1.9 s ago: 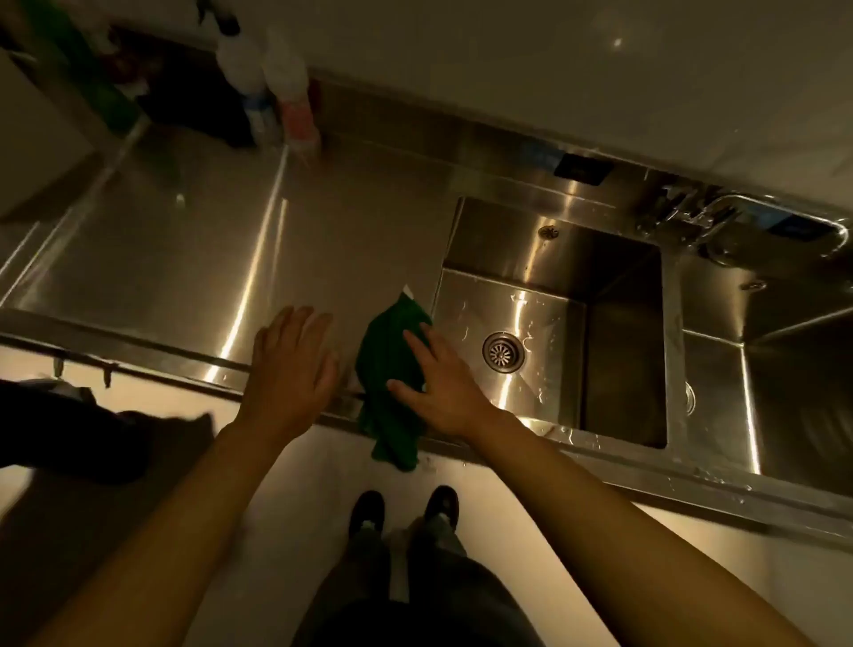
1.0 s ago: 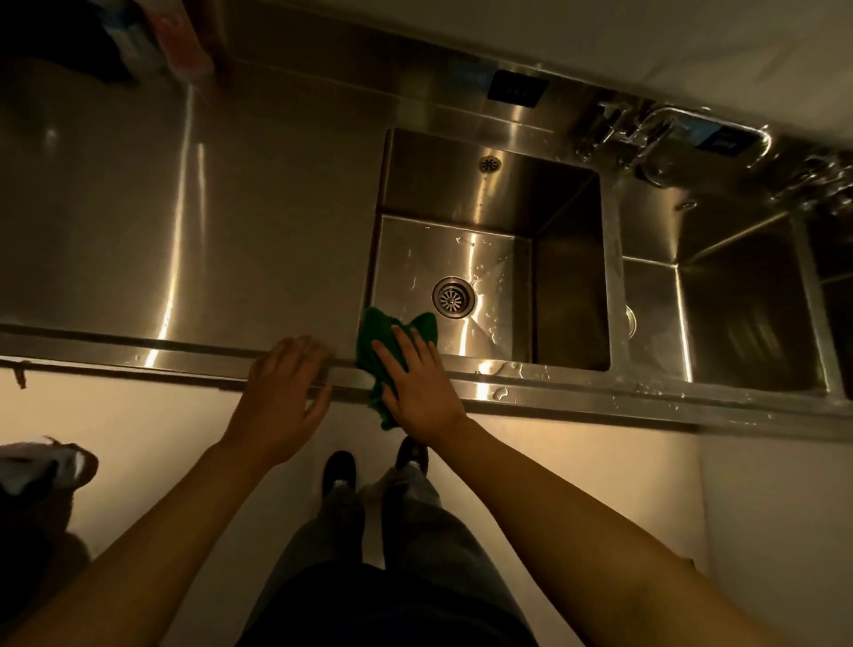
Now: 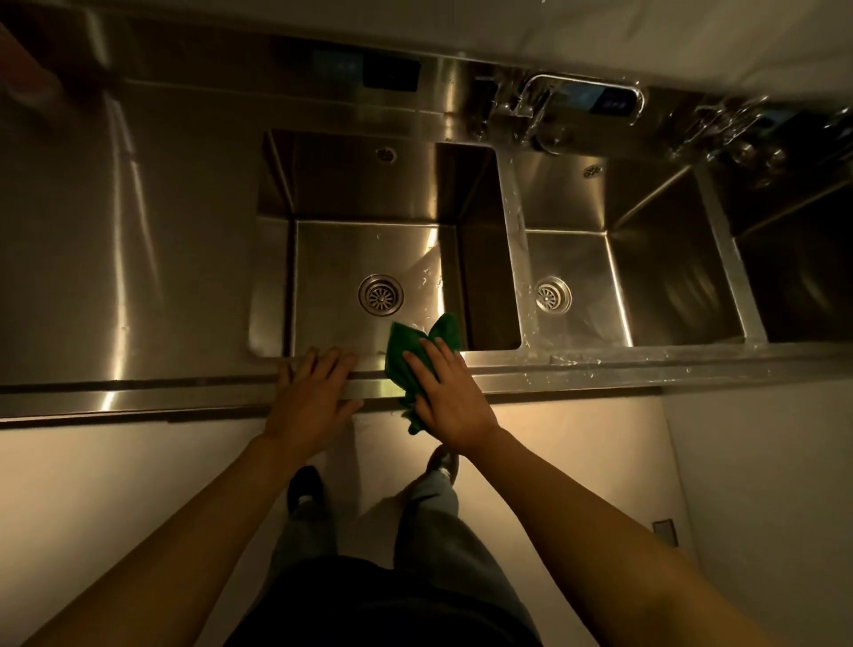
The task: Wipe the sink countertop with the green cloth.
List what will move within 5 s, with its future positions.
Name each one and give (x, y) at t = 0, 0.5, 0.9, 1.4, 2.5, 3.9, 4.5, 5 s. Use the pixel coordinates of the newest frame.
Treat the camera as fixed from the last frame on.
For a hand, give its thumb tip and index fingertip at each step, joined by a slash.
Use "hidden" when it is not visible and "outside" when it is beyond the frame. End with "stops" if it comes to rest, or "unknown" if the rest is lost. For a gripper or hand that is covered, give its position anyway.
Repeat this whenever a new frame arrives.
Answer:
green cloth: (420, 360) (511, 355) (518, 353) (434, 357) (525, 333) (503, 207) (519, 252) (508, 187)
left hand: (361, 401)/(354, 356) (436, 397)/(417, 352) (436, 399)/(412, 351) (395, 393)/(387, 347) (490, 360)/(475, 348) (518, 306)/(488, 315) (516, 309)/(488, 320) (519, 301)/(486, 311)
right hand: (414, 394)/(411, 353) (521, 396)/(507, 356) (515, 397)/(512, 352) (429, 400)/(423, 358) (519, 347)/(516, 307) (501, 209)/(485, 182) (514, 266)/(503, 232) (501, 192)/(498, 160)

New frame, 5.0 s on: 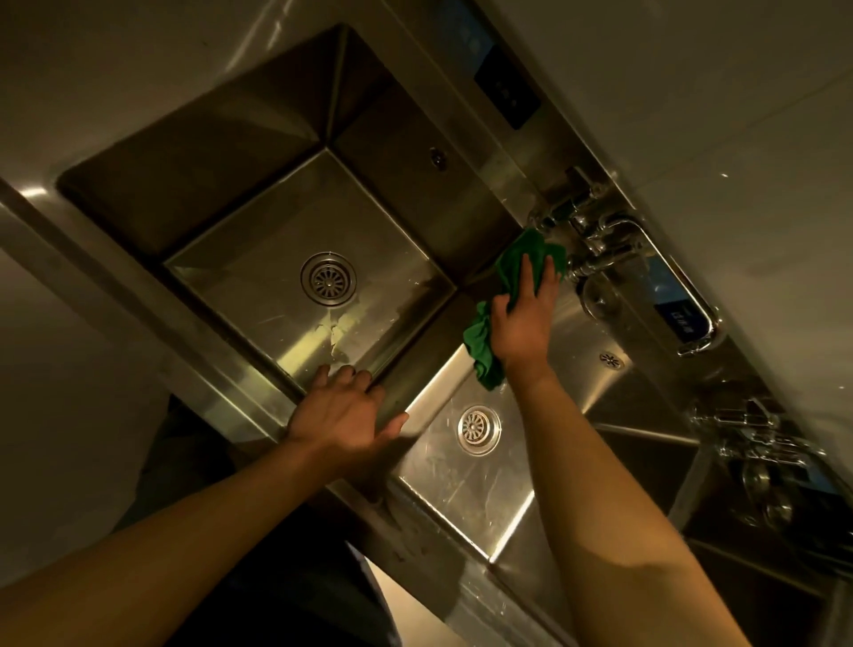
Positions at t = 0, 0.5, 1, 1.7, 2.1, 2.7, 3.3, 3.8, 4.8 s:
green cloth: (514, 296) (494, 325) (460, 370) (503, 179) (510, 170) (444, 83) (435, 82) (517, 184) (282, 96)
left hand: (406, 412)/(379, 388) (402, 415)/(375, 399) (392, 414)/(377, 396) (367, 140)/(368, 122) (362, 82)/(379, 40) (348, 85)/(370, 19) (352, 88)/(368, 32) (352, 87)/(367, 33) (246, 71)/(282, 42)
right hand: (502, 294)/(529, 263) (476, 325)/(502, 292) (448, 372)/(467, 334) (512, 189)/(535, 157) (485, 183)/(513, 166) (393, 91)/(424, 71) (394, 108)/(419, 68) (485, 202)/(512, 177) (288, 108)/(315, 83)

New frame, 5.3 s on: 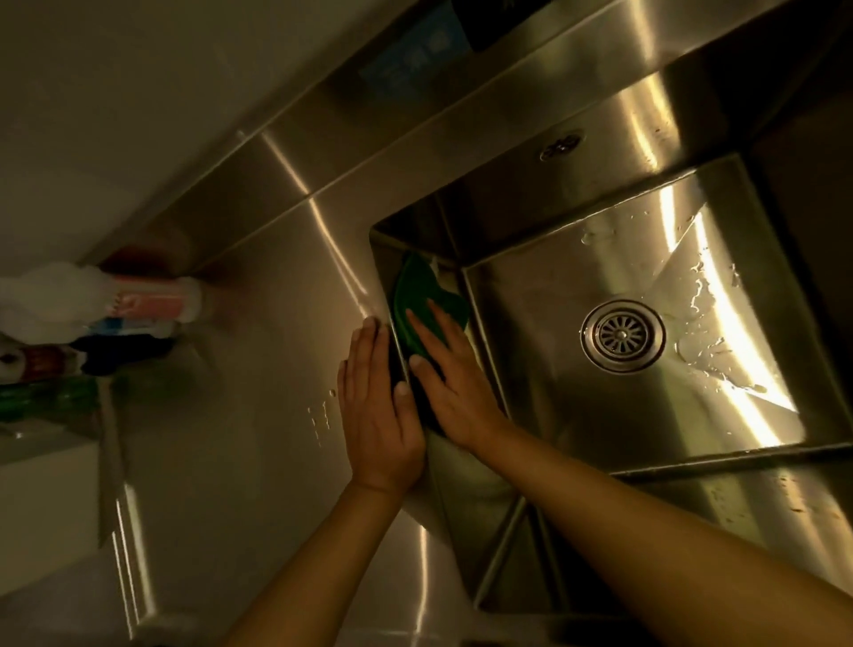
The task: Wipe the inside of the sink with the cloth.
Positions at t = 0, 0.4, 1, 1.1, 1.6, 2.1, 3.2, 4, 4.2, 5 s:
green cloth: (428, 320) (461, 320) (457, 375) (459, 373) (474, 335) (506, 433) (469, 390) (630, 533) (649, 516) (584, 497)
left hand: (400, 377)/(381, 329) (402, 378)/(384, 328) (402, 375)/(383, 329) (401, 376)/(383, 332) (400, 378)/(380, 334) (401, 375)/(382, 329) (398, 393)/(383, 350) (556, 608)/(533, 557) (561, 594)/(552, 559) (559, 588)/(559, 562)
right hand: (419, 352)/(413, 310) (448, 316)/(446, 287) (438, 388)/(434, 353) (442, 385)/(436, 354) (462, 336)/(460, 318) (480, 424)/(484, 403) (465, 392)/(452, 356) (597, 587)/(561, 562) (614, 568)/(584, 545) (582, 496)/(565, 473)

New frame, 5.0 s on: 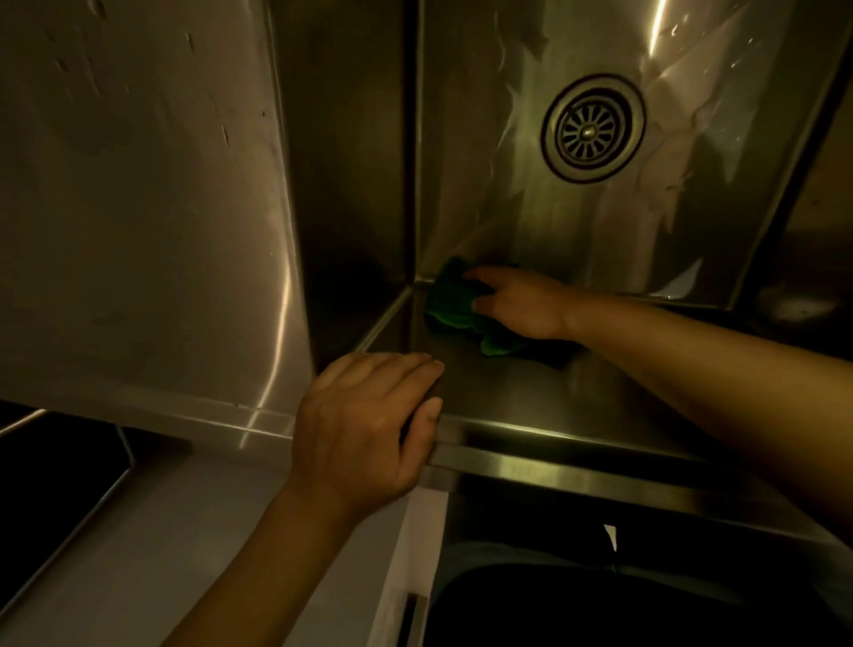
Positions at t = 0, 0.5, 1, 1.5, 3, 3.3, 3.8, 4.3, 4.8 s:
green cloth: (473, 304) (510, 335) (636, 328) (566, 350) outside outside (817, 213) outside outside
left hand: (430, 389)/(434, 362) (447, 391)/(446, 351) (541, 378)/(504, 383) (527, 373)/(502, 352) outside/(836, 344) outside/(767, 368) outside/(751, 347) outside/(752, 381) (715, 146)/(660, 71)
right hand: (473, 303)/(462, 276) (515, 367)/(482, 341) (625, 336)/(611, 315) (595, 386)/(555, 348) outside outside (848, 265)/(775, 244) outside (849, 7)/(676, 15)

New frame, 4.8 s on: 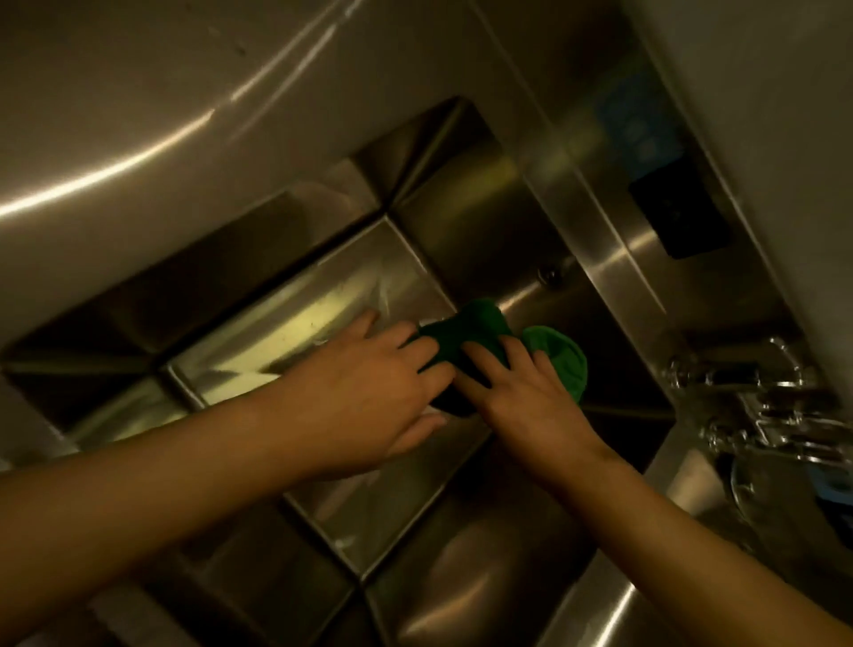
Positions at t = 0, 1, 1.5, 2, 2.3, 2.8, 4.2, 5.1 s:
green cloth: (496, 354) (459, 280) (548, 353) (514, 281) (472, 270) (518, 355) (383, 283) (398, 419)
left hand: (444, 415)/(439, 372) (331, 275)/(320, 264) (383, 291)/(365, 275) (454, 213)/(501, 146) (450, 217)/(513, 139) (452, 225)/(515, 143) (365, 248)/(408, 207) (341, 282)/(377, 264)
right hand: (494, 412)/(451, 361) (461, 325)/(443, 300) (553, 392)/(524, 364) (521, 335)/(490, 296) (471, 312)/(451, 281) (524, 389)/(508, 374) (345, 304)/(371, 264) (382, 453)/(409, 407)

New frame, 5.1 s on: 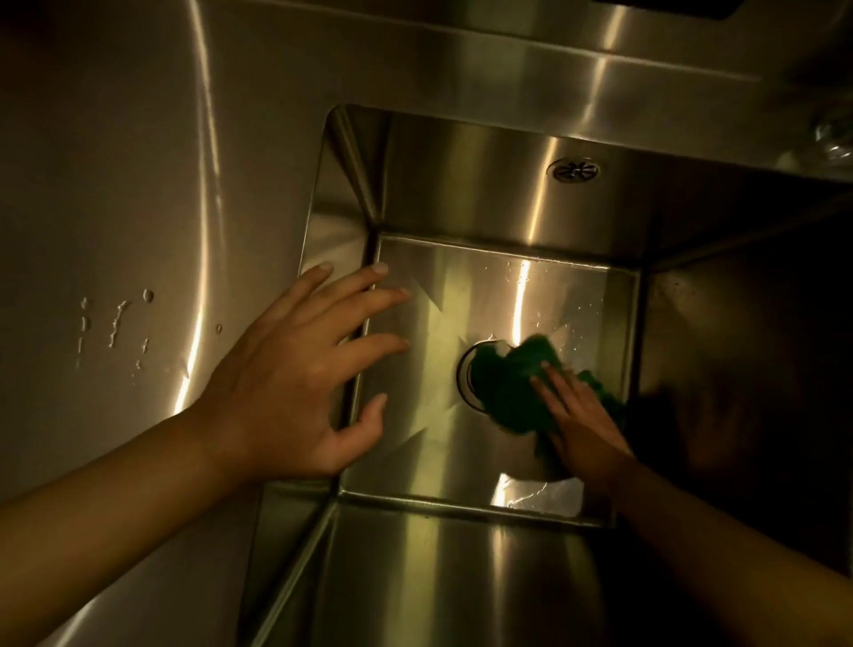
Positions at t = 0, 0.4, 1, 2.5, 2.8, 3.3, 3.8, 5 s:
green cloth: (536, 390) (537, 294) (394, 409) (421, 346) (427, 439) (568, 399) (519, 302) (567, 516)
left hand: (386, 399)/(401, 344) (386, 401)/(401, 342) (385, 397)/(396, 345) (386, 393)/(395, 345) (383, 395)/(392, 348) (381, 395)/(389, 354) (382, 392)/(388, 350) (379, 395)/(370, 350)
right hand: (546, 427)/(536, 374) (512, 309)/(540, 269) (404, 464)/(380, 405) (412, 385)/(404, 335) (447, 470)/(410, 428) (563, 446)/(574, 385) (503, 328)/(518, 274) (588, 580)/(555, 487)

